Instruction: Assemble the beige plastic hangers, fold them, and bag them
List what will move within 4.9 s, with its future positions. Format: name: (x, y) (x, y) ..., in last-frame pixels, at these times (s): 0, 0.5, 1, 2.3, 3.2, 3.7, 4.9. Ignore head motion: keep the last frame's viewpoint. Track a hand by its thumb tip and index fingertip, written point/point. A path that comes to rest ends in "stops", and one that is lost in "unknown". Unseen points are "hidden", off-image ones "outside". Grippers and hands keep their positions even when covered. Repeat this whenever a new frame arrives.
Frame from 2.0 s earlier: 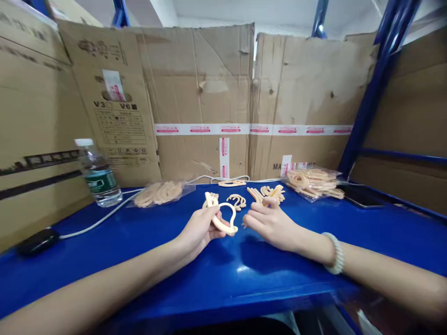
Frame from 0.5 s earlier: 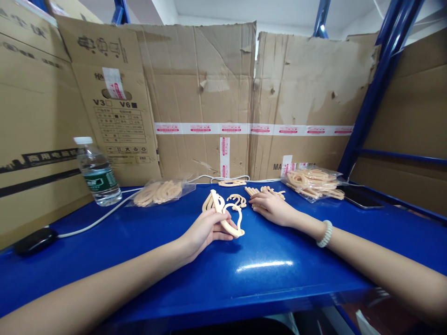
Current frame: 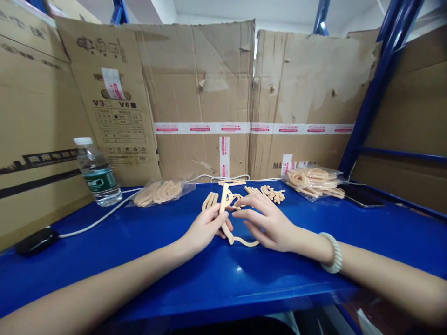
beige hanger end piece: (227, 196) (236, 197) (252, 208) (250, 223) (274, 185) (273, 194) hidden
beige curved hanger arm: (225, 226) (226, 226) (222, 211) (222, 225) (212, 223) (217, 232) (222, 218)
beige hanger hook: (249, 244) (248, 230) (236, 232) (222, 249) (221, 234) (237, 233) (253, 207)
left hand: (233, 212)/(233, 213) (234, 215)/(237, 212) (226, 213)/(230, 207) (236, 226)/(225, 228) (226, 205)/(230, 210) (227, 207)/(229, 209) (219, 203)/(216, 181)
right hand: (248, 223)/(232, 217) (251, 211)/(238, 203) (250, 202)/(257, 203) (241, 225)/(255, 237) (271, 178)/(267, 184) (281, 192)/(267, 194) (244, 234)/(245, 227)

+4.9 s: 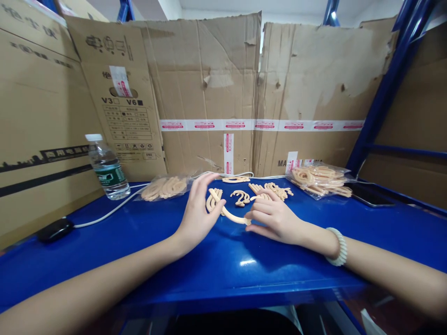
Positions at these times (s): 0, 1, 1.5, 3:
beige curved hanger arm: (226, 213) (216, 213) (205, 196) (213, 198)
beige hanger hook: (257, 203) (257, 222) (257, 203) (240, 197)
left hand: (223, 198)/(220, 177) (234, 224)/(233, 232) (206, 206)/(206, 210) (225, 207)/(223, 202)
right hand: (248, 228)/(248, 222) (245, 233)/(248, 228) (249, 208)/(249, 207) (266, 186)/(263, 187)

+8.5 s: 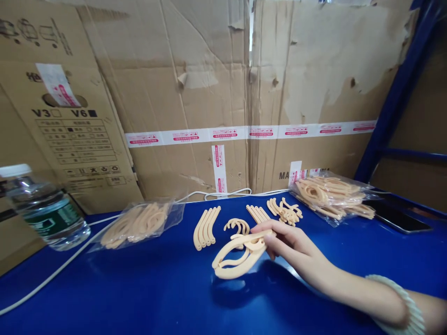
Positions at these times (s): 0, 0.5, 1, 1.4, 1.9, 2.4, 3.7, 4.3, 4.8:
beige folding hanger arm: (230, 248) (227, 253) (233, 248) (225, 262) (211, 251) (224, 307) (199, 289) (217, 298) (218, 309)
beige hanger end piece: (254, 247) (250, 251) (250, 250) (253, 250) (258, 245) (277, 244) (284, 210) (296, 210) (280, 211)
beige curved hanger arm: (241, 270) (238, 276) (244, 264) (245, 277) (242, 259) (245, 266) (220, 274) (240, 277) (238, 271)
beige hanger end piece: (249, 238) (245, 243) (246, 242) (241, 242) (211, 217) (252, 280) (224, 249) (217, 260) (222, 263)
beige hanger hook: (236, 261) (234, 265) (239, 259) (237, 271) (227, 238) hidden (210, 300) (235, 283) (236, 274)
right hand: (263, 236)/(251, 237) (260, 240)/(249, 240) (260, 244)/(247, 239) (259, 250)/(252, 243) (265, 232)/(269, 241) (259, 259)/(267, 261) (270, 224)/(266, 229) (293, 205)/(289, 201) outside

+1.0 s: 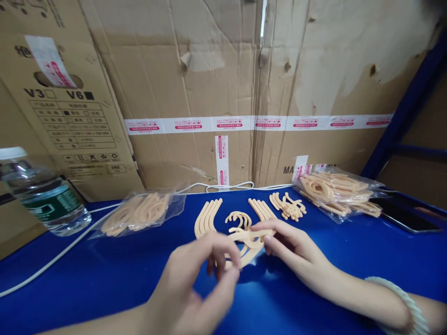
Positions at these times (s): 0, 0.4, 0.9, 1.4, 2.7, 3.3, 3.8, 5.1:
beige folding hanger arm: (236, 240) (227, 254) (214, 242) (226, 299) (200, 280) (219, 289) (219, 300) (223, 260)
beige hanger end piece: (254, 244) (257, 244) (262, 238) (283, 239) (291, 205) (300, 205) (287, 206) hidden
beige curved hanger arm: (249, 258) (249, 271) (246, 252) (249, 259) (223, 266) (243, 270) (241, 264) (307, 219)
beige hanger end piece: (249, 235) (244, 234) (214, 208) (255, 273) (227, 241) (219, 252) (224, 254) (212, 226)
beige hanger hook: (242, 251) (240, 264) (230, 230) hidden (211, 291) (238, 275) (237, 266) (238, 237)
left hand: (232, 259)/(238, 241) (238, 250)/(238, 262) (219, 224)/(219, 246) (252, 275)/(245, 274) (238, 241)/(243, 254) (233, 248)/(238, 239) (226, 231)/(239, 232) (230, 232)/(228, 250)
right hand: (264, 238)/(251, 232) (263, 244)/(256, 236) (269, 226)/(273, 235) (263, 253)/(271, 255) (276, 218)/(271, 223) (298, 200)/(293, 196) outside/(238, 334) (274, 255)/(275, 263)

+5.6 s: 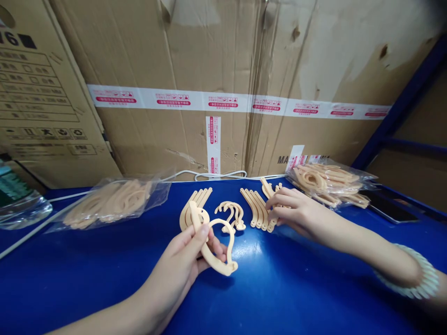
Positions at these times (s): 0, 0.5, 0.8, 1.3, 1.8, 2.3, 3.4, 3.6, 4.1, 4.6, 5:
beige folding hanger arm: (210, 257) (209, 258) (212, 261) (216, 273) (209, 262) (217, 254) (206, 269) (203, 270) (215, 280) (221, 267) (226, 262)
beige curved hanger arm: (272, 199) (275, 208) (273, 209) (269, 207) stops
beige hanger end piece: (199, 219) (200, 218) (204, 221) (219, 222) (234, 232) (270, 274) (284, 214) (288, 181) (292, 188) (295, 196) (295, 196)
beige hanger hook: (228, 231) (229, 231) (231, 235) (243, 246) (241, 283) (214, 283) (207, 312) (206, 286) (247, 272) (247, 247) (258, 232)
left hand: (217, 223)/(218, 245) (216, 223)/(217, 241) (223, 248)/(221, 240) (234, 243)/(235, 237) (230, 245)/(238, 246) (226, 253)/(237, 240) (226, 245)/(223, 271) (227, 243)/(229, 262) (225, 231)/(224, 235) (227, 229)/(224, 226) (219, 224)/(213, 211)
right hand: (276, 217)/(272, 224) (282, 218)/(279, 227) (280, 222)/(278, 229) (263, 266)/(240, 254) (273, 265)/(246, 237) (254, 259)/(251, 275) (286, 209)/(280, 221) (297, 179)/(287, 179) (298, 191)/(284, 196) (271, 275)/(249, 259) (260, 286)/(249, 277)

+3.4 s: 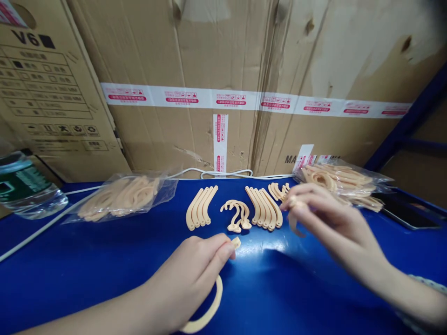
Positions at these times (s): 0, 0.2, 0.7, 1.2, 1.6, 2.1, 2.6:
beige folding hanger arm: (213, 265) (209, 266) (220, 276) (227, 263) (232, 258) (235, 274) (219, 271)
beige hanger end piece: (293, 214) (297, 180) (301, 188) (303, 196) stops
beige hanger hook: (213, 307) (211, 282) (252, 270) (253, 244) (265, 230) (271, 238) (270, 243)
left hand: (233, 242)/(229, 268) (233, 240)/(235, 260) (232, 229)/(230, 232) (235, 226)/(231, 223) (227, 221)/(220, 208) (256, 300)/(249, 288) (243, 289)/(240, 306)
right hand: (296, 209)/(288, 221) (307, 179)/(296, 178) (306, 191)/(291, 196) (279, 275)/(256, 258) (267, 285)/(255, 275) (266, 292)/(253, 285) (259, 307)/(250, 287)

